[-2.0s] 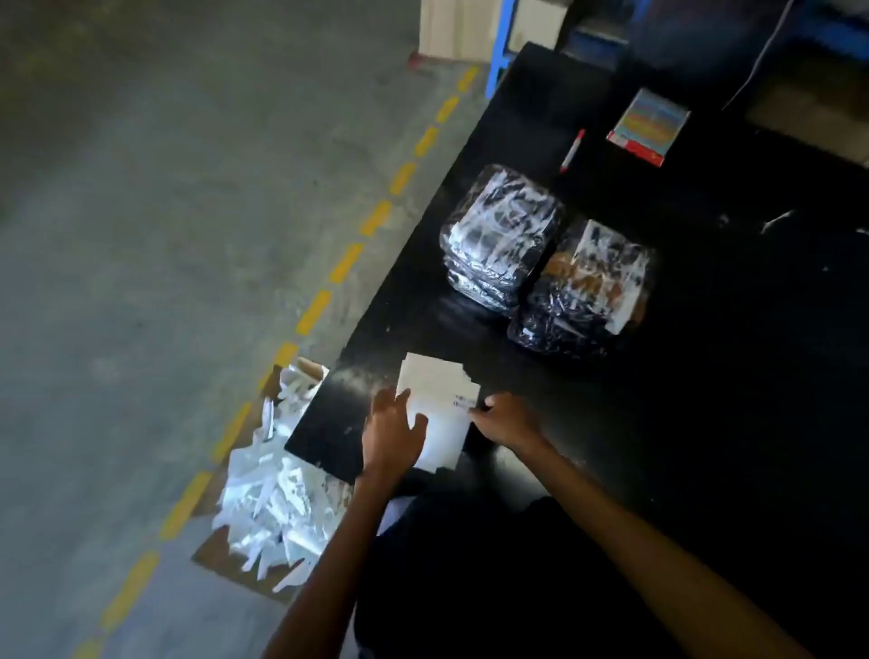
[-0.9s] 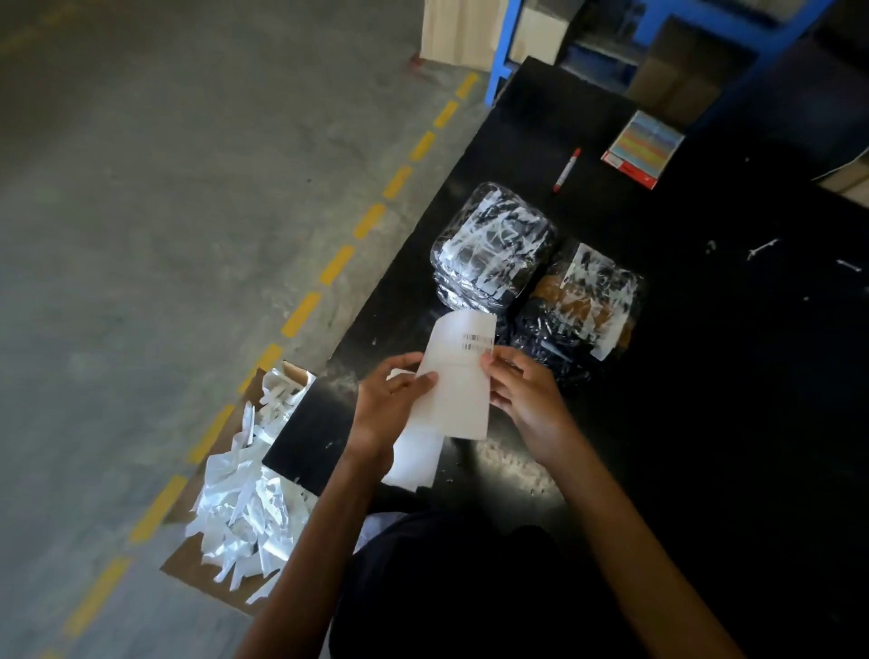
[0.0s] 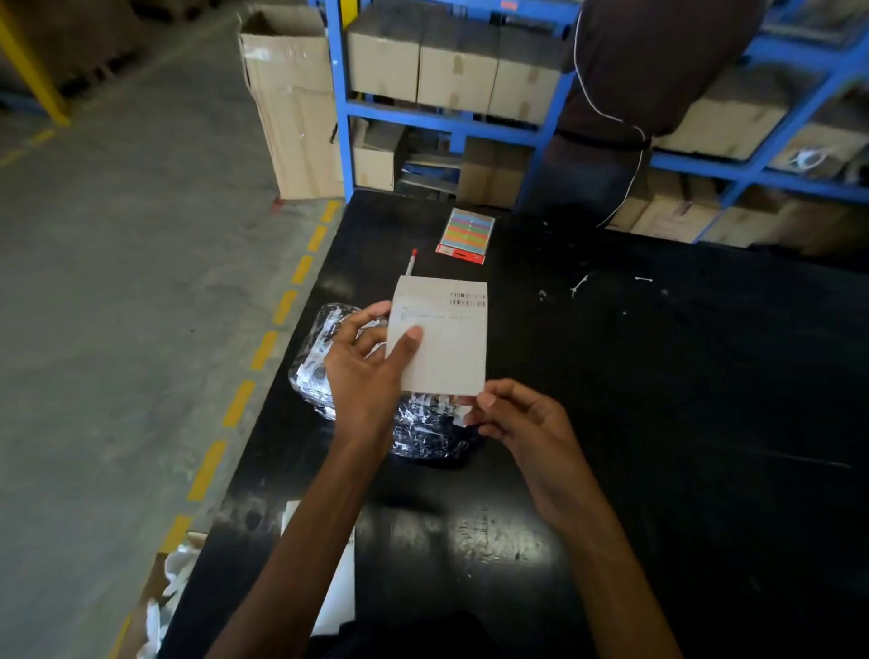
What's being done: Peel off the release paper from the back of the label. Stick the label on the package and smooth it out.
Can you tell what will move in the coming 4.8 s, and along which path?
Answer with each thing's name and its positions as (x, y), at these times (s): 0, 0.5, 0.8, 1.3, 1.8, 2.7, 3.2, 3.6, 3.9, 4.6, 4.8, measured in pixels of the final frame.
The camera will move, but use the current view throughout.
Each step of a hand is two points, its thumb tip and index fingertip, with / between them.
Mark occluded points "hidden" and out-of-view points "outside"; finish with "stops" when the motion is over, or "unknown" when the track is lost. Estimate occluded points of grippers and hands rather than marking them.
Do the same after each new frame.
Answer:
white barcode shipping label: (440, 336) (447, 355) (503, 360) (509, 424) (509, 419) (433, 329) (455, 418) (467, 427) (495, 425) (478, 379) (465, 392)
curled release paper: hidden hidden hidden hidden hidden (588, 454) (489, 552) (500, 550) stops
left hand: (417, 330)/(390, 310) (424, 344)/(400, 326) (474, 390)/(466, 366) (479, 387)/(501, 366) (472, 386)/(484, 389) (404, 296)/(412, 301) (406, 369)/(418, 378) (428, 396)/(433, 410) (483, 446)/(484, 450) (446, 380)/(445, 372) (434, 391)/(429, 388)
right hand: (482, 400)/(474, 395) (481, 401)/(475, 393) (492, 390)/(484, 384) (511, 392)/(507, 385) (504, 406)/(506, 405) (613, 427)/(598, 423) (475, 557)/(495, 527) (511, 450)/(488, 458) (505, 403)/(495, 408) (501, 371)/(491, 366) (485, 379)/(480, 383)

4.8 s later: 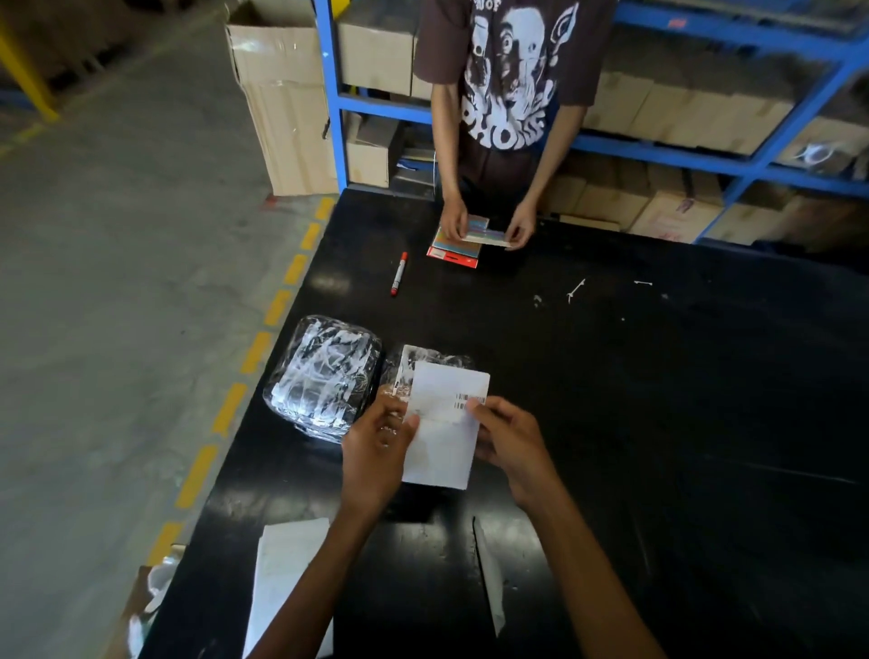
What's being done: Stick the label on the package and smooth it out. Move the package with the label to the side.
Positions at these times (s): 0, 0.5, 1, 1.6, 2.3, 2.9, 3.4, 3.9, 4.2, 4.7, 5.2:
white barcode shipping label: (444, 424) (429, 399) (429, 394) (431, 394) (430, 393) (598, 394) (629, 425) stops
white barcode shipping label: (285, 577) (285, 577) (285, 577) (285, 577) (285, 577) (285, 577) (285, 577) (285, 577) (285, 577) (309, 581) (307, 580)
black plastic package with brown tape: (421, 387) (421, 387) (421, 387) (421, 387) (430, 399) (602, 396) (629, 427) stops
left hand: (414, 417)/(409, 415) (406, 386)/(399, 391) (407, 378)/(395, 378) (420, 388)/(413, 353) (404, 404)/(386, 378) (571, 419)/(549, 382) (603, 448)/(585, 419) (526, 485)/(524, 465) (322, 587)/(324, 566) (276, 611)/(261, 603) (264, 594)/(252, 589)
right hand: (469, 404)/(464, 408) (455, 383)/(461, 379) (451, 380)/(461, 377) (441, 393)/(448, 362) (441, 393)/(477, 384) (615, 395)/(645, 378) (641, 422)/(652, 414) (559, 461)/(570, 423) (389, 545)/(383, 519) (309, 589)/(329, 587) (312, 567)/(323, 568)

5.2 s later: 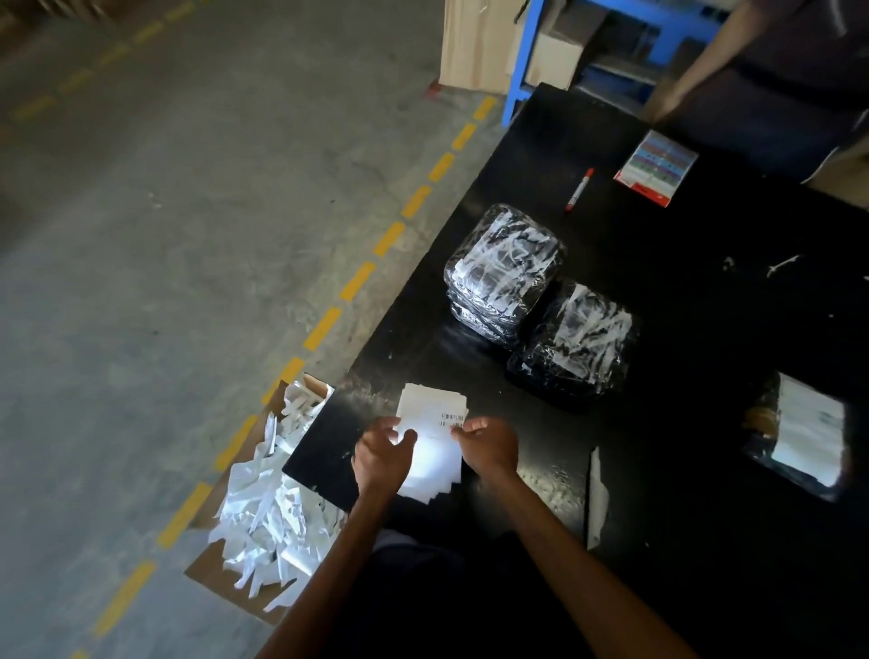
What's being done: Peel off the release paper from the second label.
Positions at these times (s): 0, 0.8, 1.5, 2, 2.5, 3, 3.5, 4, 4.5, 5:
white barcode shipping label: (430, 438) (521, 296) (565, 285) (581, 313) (623, 347) (636, 377) (621, 386) (590, 334) (575, 268) (582, 357)
curled release paper: hidden hidden hidden hidden hidden hidden hidden (648, 342) (797, 413) (564, 493)
left hand: (413, 431)/(400, 424) (517, 269)/(518, 261) (566, 255)/(568, 249) (585, 282)/(587, 288) (640, 336)/(625, 362) (645, 343)/(681, 347) (641, 331)/(670, 350) (558, 288)/(564, 307) (553, 220)/(551, 227) (572, 306)/(575, 318)
right hand: (450, 427)/(459, 432) (601, 352)/(588, 347) (646, 352)/(637, 350) (681, 360)/(667, 348) (708, 345)/(693, 336) (680, 352)/(677, 349) (660, 354)/(662, 354) (648, 390)/(642, 395) outside (581, 474)/(601, 457)

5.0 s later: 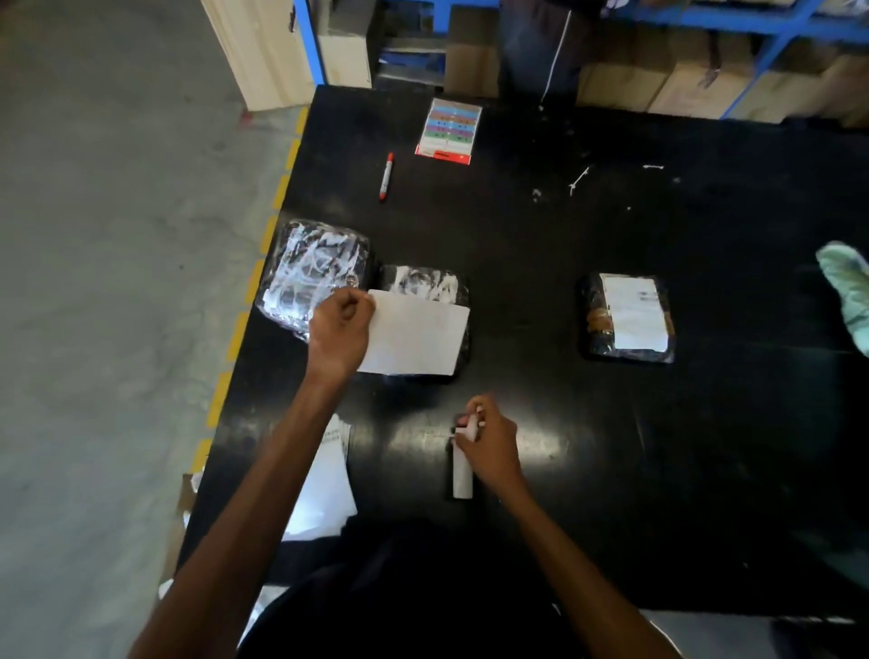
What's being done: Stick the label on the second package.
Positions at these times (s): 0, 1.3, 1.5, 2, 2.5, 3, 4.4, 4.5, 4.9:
white barcode shipping label: (413, 336) (342, 262) (319, 268) (317, 273) (317, 275) (314, 277) (546, 300) (545, 304) (549, 310)
curled release paper: (464, 459) (423, 464) stops
black plastic package with white residue: (314, 274) (314, 274) (314, 274) (314, 274) (314, 274) (314, 274) (546, 302) (545, 304) (550, 308)
left hand: (366, 297)/(373, 307) (293, 269)/(293, 267) (276, 270)/(273, 280) (278, 262)/(264, 257) (283, 267)/(243, 257) (300, 263)/(279, 222) (536, 306)/(517, 278) (534, 311)/(517, 283) (531, 317)/(508, 292)
right hand: (458, 440)/(467, 417) (346, 245)/(346, 244) (320, 244)/(321, 243) (323, 248)/(341, 247) (326, 250)/(357, 235) (315, 276)/(323, 237) (568, 288)/(595, 269) (566, 291)/(593, 272) (572, 298)/(592, 273)

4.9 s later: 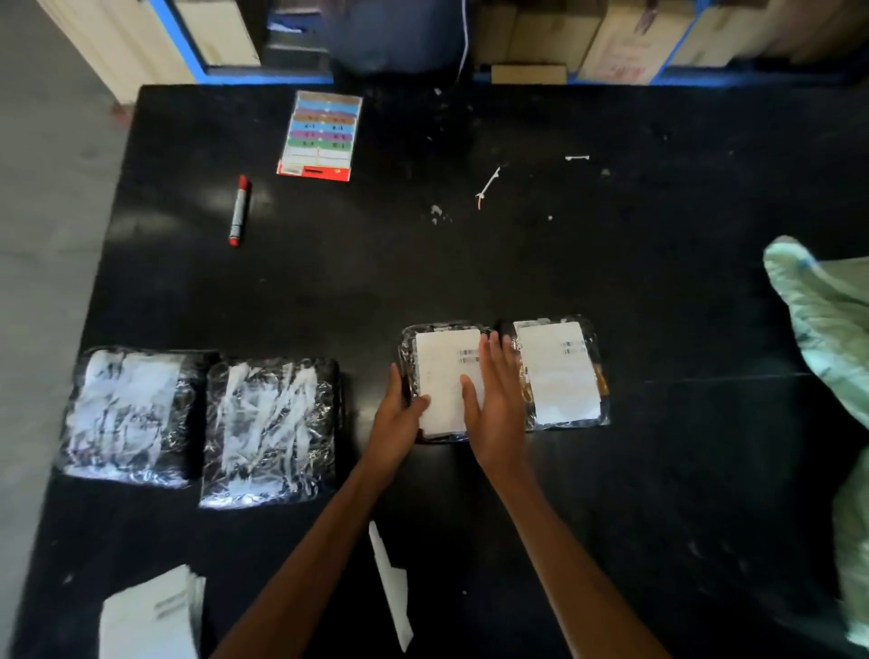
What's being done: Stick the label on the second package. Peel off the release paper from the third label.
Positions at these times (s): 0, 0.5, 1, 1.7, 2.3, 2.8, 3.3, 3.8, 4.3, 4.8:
white barcode shipping label: (149, 618) (149, 618) outside (152, 640) (191, 616) (129, 575) (86, 490) (190, 516) (224, 638) (223, 622)
left hand: (424, 400)/(397, 363) (219, 657)/outside outside outside outside outside/(50, 634) outside (58, 626)/(87, 516) outside (125, 653)/(134, 650)
right hand: (469, 375)/(493, 339) (288, 599)/(279, 578) outside outside/(147, 657) (177, 646)/outside (124, 625)/(112, 634) outside/(62, 631) (70, 648)/(72, 624) outside outside

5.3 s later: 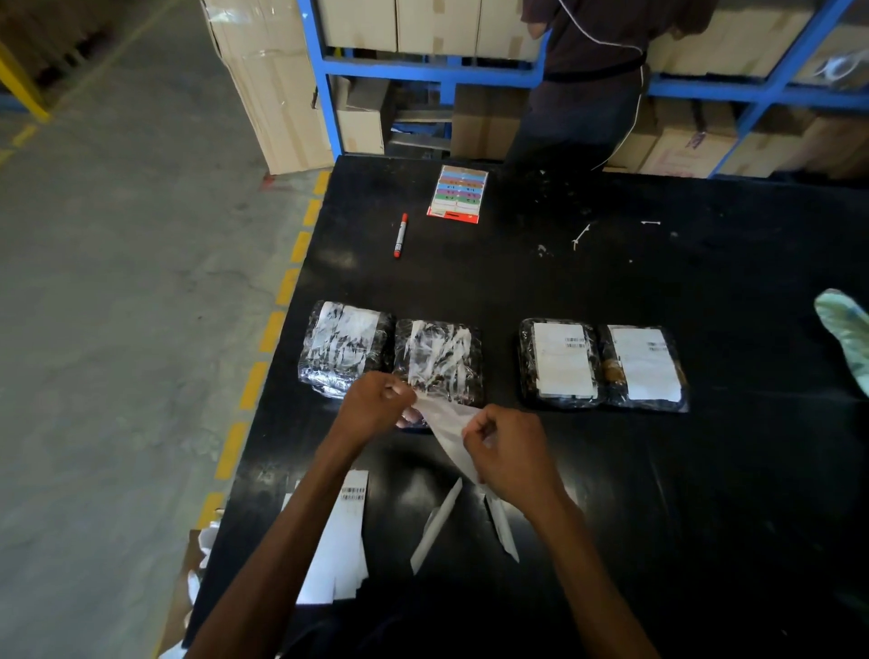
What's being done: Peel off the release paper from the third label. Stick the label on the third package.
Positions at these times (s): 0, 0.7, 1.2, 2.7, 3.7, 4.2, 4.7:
white barcode shipping label: (445, 421) (404, 325) (400, 288) (459, 361) (436, 357) stops
curled release paper: hidden (500, 384) (514, 397) (448, 503) stops
left hand: (412, 394)/(413, 402) (352, 294)/(355, 294) (352, 272)/(351, 275) (457, 445)/(429, 393) (409, 353)/(404, 352) (416, 356)/(404, 351) (429, 353)/(419, 320)
right hand: (469, 431)/(467, 440) (554, 389)/(567, 403) (517, 432)/(523, 429) (482, 343)/(476, 347) (458, 345)/(460, 348) (456, 343)/(460, 348) (452, 359)/(457, 323)

